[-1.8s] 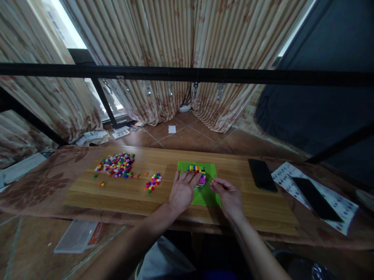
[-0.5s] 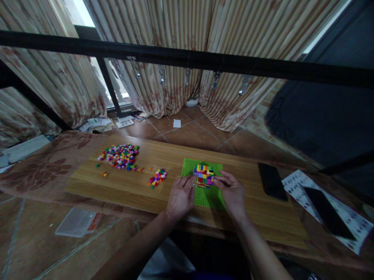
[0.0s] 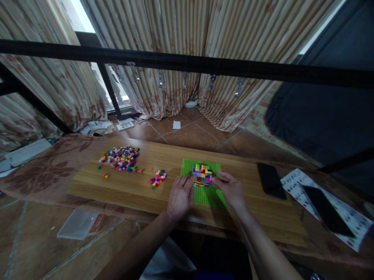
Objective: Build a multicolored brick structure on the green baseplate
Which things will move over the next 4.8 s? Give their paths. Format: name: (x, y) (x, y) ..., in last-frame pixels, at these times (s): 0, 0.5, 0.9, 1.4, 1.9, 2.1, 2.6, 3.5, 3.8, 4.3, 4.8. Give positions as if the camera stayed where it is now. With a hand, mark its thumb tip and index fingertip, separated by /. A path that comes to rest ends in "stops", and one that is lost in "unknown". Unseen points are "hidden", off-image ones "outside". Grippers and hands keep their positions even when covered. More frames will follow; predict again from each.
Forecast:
small orange brick: hidden hidden hidden hidden (164, 190) (183, 199) (215, 188) (211, 180) stops
left hand: (193, 188)/(198, 177) (175, 187)/(179, 176) (148, 191)/(149, 180) (146, 194)/(149, 181) (143, 191)/(149, 181) stops
right hand: (211, 177)/(215, 172) (222, 184)/(225, 180) (191, 203)/(189, 197) (162, 185)/(157, 184) (165, 191)/(162, 192) (183, 201)/(181, 197) (216, 185)/(217, 184) (212, 181)/(214, 178) (212, 183)/(210, 182) (211, 182)/(207, 183) (211, 180)/(205, 183)

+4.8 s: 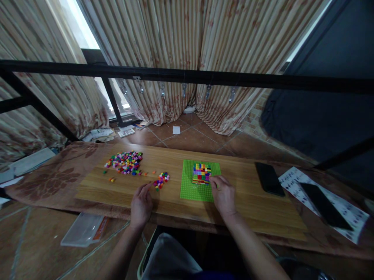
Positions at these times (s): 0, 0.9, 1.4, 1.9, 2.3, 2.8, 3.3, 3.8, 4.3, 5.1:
small orange brick: (210, 178) (210, 180) (209, 185) (208, 190) (206, 195) (205, 169) (202, 169) (203, 167) hidden hidden
left hand: (149, 191)/(152, 184) (149, 191)/(152, 184) (199, 178)/(202, 169) (208, 201)/(205, 187) (207, 196)/(203, 187) (189, 176)/(191, 169) (195, 173)/(200, 165) (200, 176)/(204, 171) stops
right hand: (212, 179)/(207, 182) (212, 181)/(211, 176) (225, 184)/(222, 182) (208, 203)/(203, 199) (209, 197)/(206, 198) (206, 169)/(204, 170) (206, 168)/(203, 171) (207, 168)/(204, 168) (208, 174)/(204, 169) (210, 174)/(204, 169)

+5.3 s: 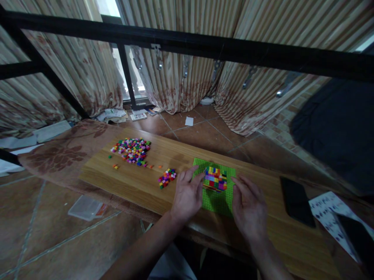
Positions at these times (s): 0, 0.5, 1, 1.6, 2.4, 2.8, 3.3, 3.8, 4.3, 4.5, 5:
small green brick: (161, 187) hidden hidden (207, 211) hidden hidden hidden hidden hidden hidden hidden
left hand: (199, 185)/(205, 176) (159, 192)/(159, 186) (166, 192)/(167, 190) (209, 213)/(209, 198) (211, 188)/(216, 178) (213, 190)/(217, 179) (213, 191)/(218, 177) (213, 191)/(218, 177) (174, 188)/(176, 176) (158, 192)/(158, 183) (163, 187)/(164, 185)
right hand: (235, 189)/(231, 179) (231, 213)/(228, 204) (217, 218)/(212, 210) (210, 214)/(203, 209) (220, 178)/(214, 176) (223, 183)/(218, 179) (224, 184)/(218, 178) (222, 183)/(216, 180) (233, 198)/(229, 189) (227, 208)/(224, 199) (213, 215)/(209, 207)

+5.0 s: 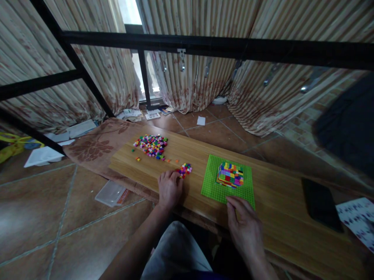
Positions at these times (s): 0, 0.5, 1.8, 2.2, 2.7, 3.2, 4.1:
small yellow brick: hidden hidden (231, 195) (238, 182) hidden hidden hidden
left hand: (181, 178)/(181, 177) (215, 205)/(213, 206) (232, 197)/(232, 199) (232, 193)/(233, 185) (235, 194)/(240, 177) (234, 194)/(238, 177) (228, 191)/(229, 177)
right hand: (229, 205)/(226, 199) (213, 208)/(208, 201) (231, 199)/(229, 196) (241, 184)/(237, 183) (240, 178)/(235, 177) (241, 184)/(237, 179) (247, 185)/(243, 177)

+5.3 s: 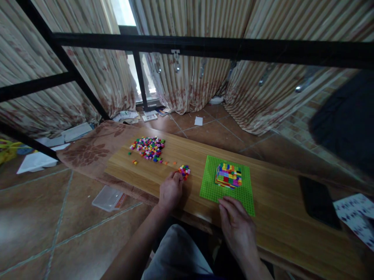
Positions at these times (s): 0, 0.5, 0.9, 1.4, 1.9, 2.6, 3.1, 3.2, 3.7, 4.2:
left hand: (181, 180)/(183, 181) (217, 200)/(216, 195) (232, 200)/(228, 192) (234, 194)/(230, 189) (219, 178)/(223, 170) (226, 181)/(229, 170) (226, 182)/(229, 170) (226, 182)/(229, 170) (207, 182)/(211, 172) (182, 183)/(181, 169)
right hand: (222, 207)/(217, 201) (221, 204)/(214, 196) (230, 201)/(225, 193) (232, 197)/(226, 195) (233, 170)/(231, 171) (235, 174)/(230, 170) (234, 175)/(229, 172) (235, 175)/(229, 172) (246, 174)/(240, 168) (198, 186)/(192, 181)

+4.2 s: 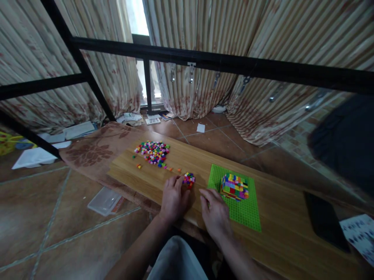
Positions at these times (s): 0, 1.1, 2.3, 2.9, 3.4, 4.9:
left hand: (186, 191)/(186, 177) (195, 188)/(199, 179) (224, 187)/(233, 179) (231, 190)/(234, 181) (230, 191)/(234, 180) (184, 185)/(185, 172)
right hand: (203, 195)/(197, 190) (205, 192)/(202, 194) (238, 180)/(233, 178) (241, 178)/(237, 176) (234, 176)/(235, 174) (192, 175)/(187, 175)

